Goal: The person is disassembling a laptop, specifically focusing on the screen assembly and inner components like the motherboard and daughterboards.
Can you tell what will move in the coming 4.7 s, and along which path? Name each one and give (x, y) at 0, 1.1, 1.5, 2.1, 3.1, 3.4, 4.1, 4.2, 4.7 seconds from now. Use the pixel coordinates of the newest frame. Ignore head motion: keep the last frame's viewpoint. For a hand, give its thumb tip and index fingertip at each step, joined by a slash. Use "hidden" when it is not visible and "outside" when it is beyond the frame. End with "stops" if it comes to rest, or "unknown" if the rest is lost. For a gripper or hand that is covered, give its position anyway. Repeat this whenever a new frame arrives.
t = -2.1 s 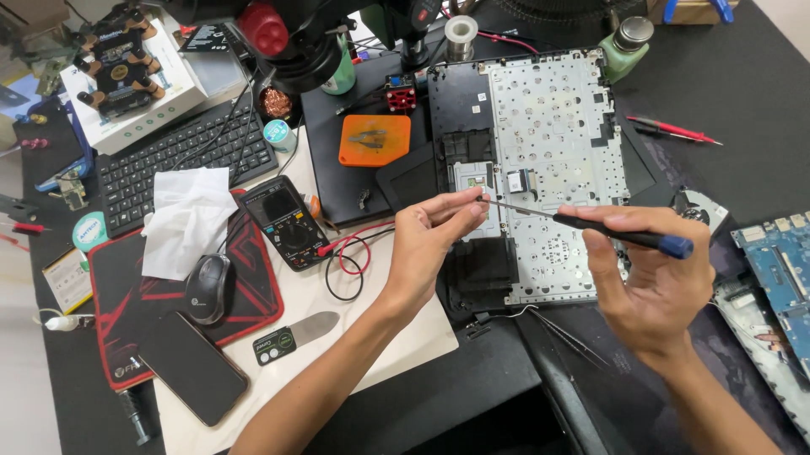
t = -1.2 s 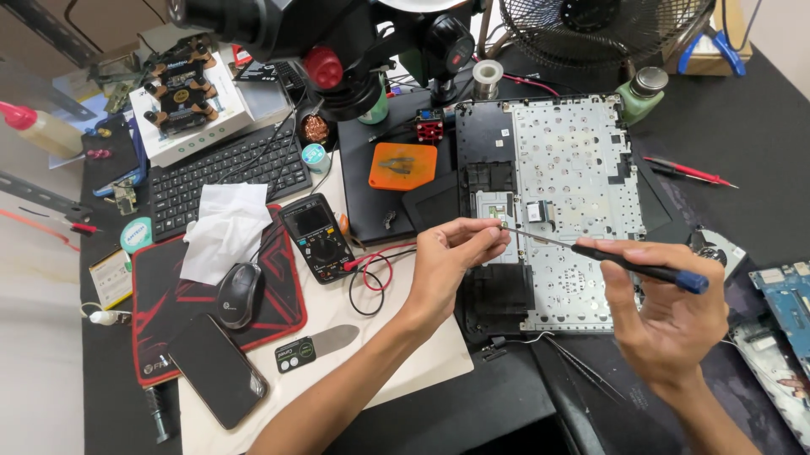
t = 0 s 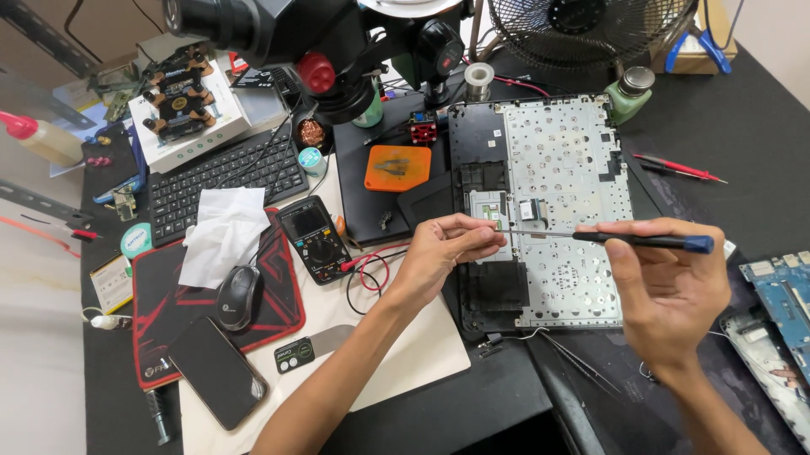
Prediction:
screwdriver with black and blue handle: (605, 238) (636, 223) (605, 228) (587, 218) (575, 222) (584, 227) (569, 241) (557, 241) (684, 329)
left hand: (485, 229)/(493, 227) (512, 247)/(497, 201) (497, 261)/(510, 246) stops
right hand: (617, 243)/(643, 229) (626, 241)/(699, 211) (575, 256)/(624, 237) (562, 242)/(603, 224) (552, 240)/(591, 226) (550, 239)/(586, 226) (537, 251)/(575, 236) (526, 257)/(550, 242) (661, 348)/(672, 313)

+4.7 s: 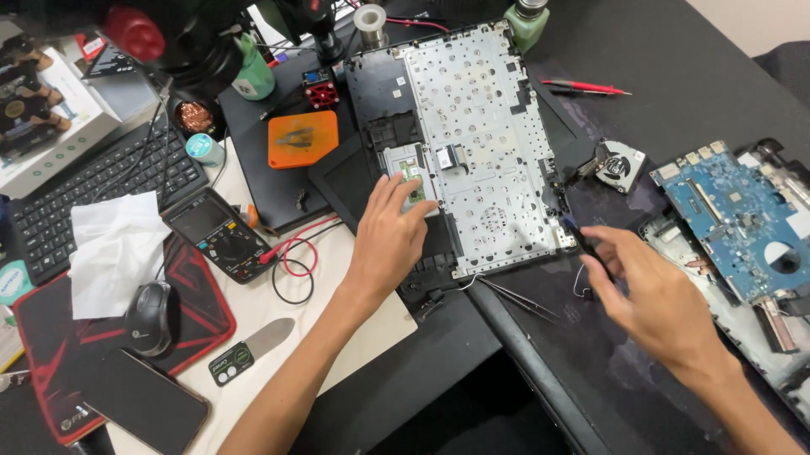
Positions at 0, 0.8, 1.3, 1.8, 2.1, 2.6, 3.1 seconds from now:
screwdriver with black and blue handle: (590, 250) (653, 317) stops
metal tweezers: (516, 298) (516, 298) (511, 303) (605, 300) stops
left hand: (418, 221)/(431, 203) (418, 214)/(425, 201) (417, 201)/(420, 195) (428, 204)/(426, 193) (433, 132)/(428, 121) (427, 39)/(415, 27) (411, 22)/(404, 24)
right hand: (586, 267)/(592, 231) (600, 321)/(601, 294) (534, 320)/(532, 300) (563, 341)/(567, 306) (502, 320)/(481, 292) (511, 294)/(486, 274) (510, 298)/(493, 278)

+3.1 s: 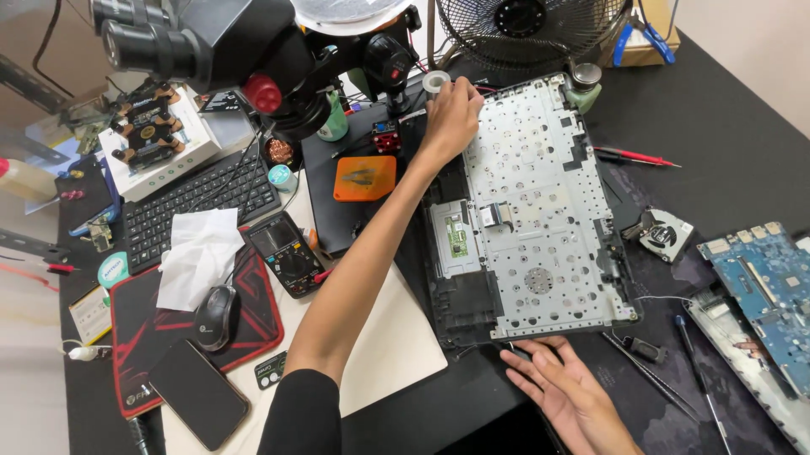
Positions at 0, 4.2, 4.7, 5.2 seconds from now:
laptop palmrest with silver keyboard backplate: (521, 215) hidden hidden (652, 263)
black Acer laptop screen assembly: (413, 250) (542, 329) (526, 323) (475, 302)
left hand: (480, 98)/(473, 99) (491, 390)/(486, 380) (492, 399)/(488, 396) (490, 367)/(485, 360)

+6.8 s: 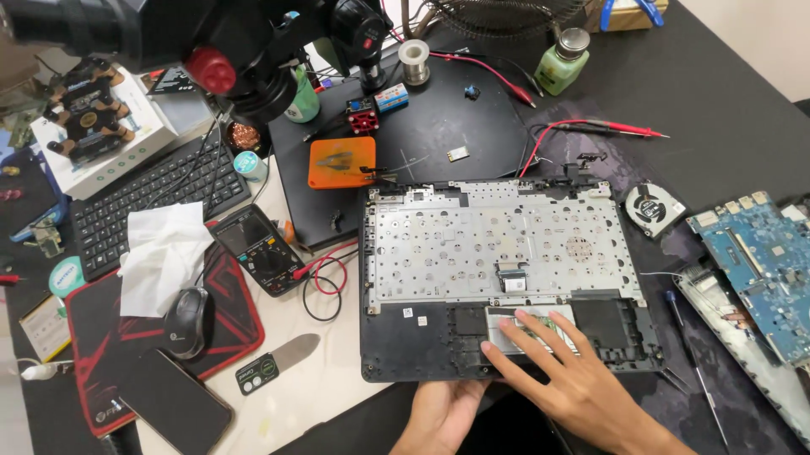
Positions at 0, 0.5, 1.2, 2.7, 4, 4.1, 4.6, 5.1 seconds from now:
laptop palmrest with silver keyboard backplate: (504, 278) (500, 273) (496, 265) (497, 266) (515, 169) (512, 168) (510, 177) (506, 179)
left hand: (453, 343)/(469, 331) (447, 335)/(468, 323) (456, 340)/(476, 331) (446, 331)/(484, 315) (368, 236)/(367, 218) (369, 238)/(365, 219) (367, 242)/(361, 229) (325, 164)/(322, 122)
right hand: (520, 384)/(491, 345) (524, 371)/(487, 332) (524, 348)/(482, 312) (608, 238)/(623, 199) (661, 175)/(667, 143) (661, 174)/(670, 146) (652, 180)/(654, 158) (647, 177)/(646, 162)

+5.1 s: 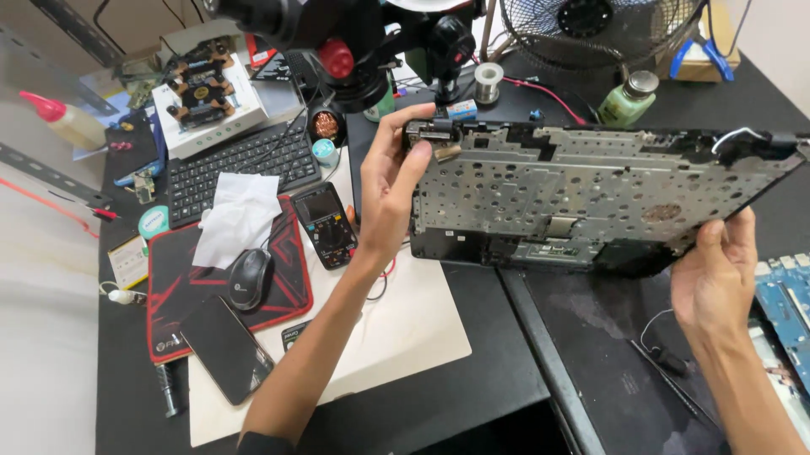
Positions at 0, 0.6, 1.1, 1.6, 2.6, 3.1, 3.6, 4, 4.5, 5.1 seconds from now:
laptop palmrest with silver keyboard backplate: (576, 196) (580, 197) (593, 194) (559, 200) (569, 195) (567, 195) (569, 200) (574, 202) (584, 206) (589, 217)
left hand: (424, 149)/(429, 114) (434, 163)/(430, 131) (432, 167)/(425, 132) (427, 174)/(424, 131) (432, 169)/(426, 131) (429, 172)/(425, 128) (429, 175)/(429, 130) (433, 167)/(432, 129) (419, 155)/(419, 136) (420, 150)/(413, 126)
right hand: (713, 223)/(713, 209) (710, 255)/(747, 246) (452, 156)/(461, 113) (423, 154)/(436, 126) (459, 169)/(472, 151) (437, 169)/(447, 126) (443, 168)/(453, 130) (449, 172)/(457, 138) (598, 235)/(654, 202) outside/(781, 188)

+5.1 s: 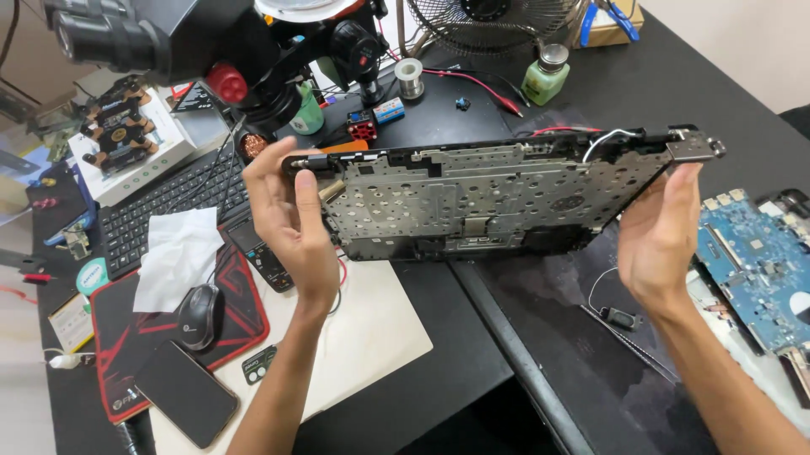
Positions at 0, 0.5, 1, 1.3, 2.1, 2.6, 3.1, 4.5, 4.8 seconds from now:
laptop palmrest with silver keyboard backplate: (481, 200) (457, 193) (465, 187) (465, 188) (455, 188) (452, 191) (458, 199) (483, 291) (497, 305)
left hand: (303, 168)/(290, 146) (641, 177)/(653, 106) (608, 143)/(618, 103) (608, 144)/(617, 104) (600, 141)/(605, 99) (624, 157)/(607, 115) (586, 179)/(570, 105) (371, 268)/(356, 230) (382, 278)/(363, 247)
right hand: (694, 168)/(651, 135) (732, 162)/(643, 132) (669, 146)/(645, 147) (658, 149)/(644, 141) (618, 168)/(630, 141) (606, 171)/(616, 141) (602, 175)/(613, 156) (593, 237)/(592, 215) (600, 254)/(617, 219)

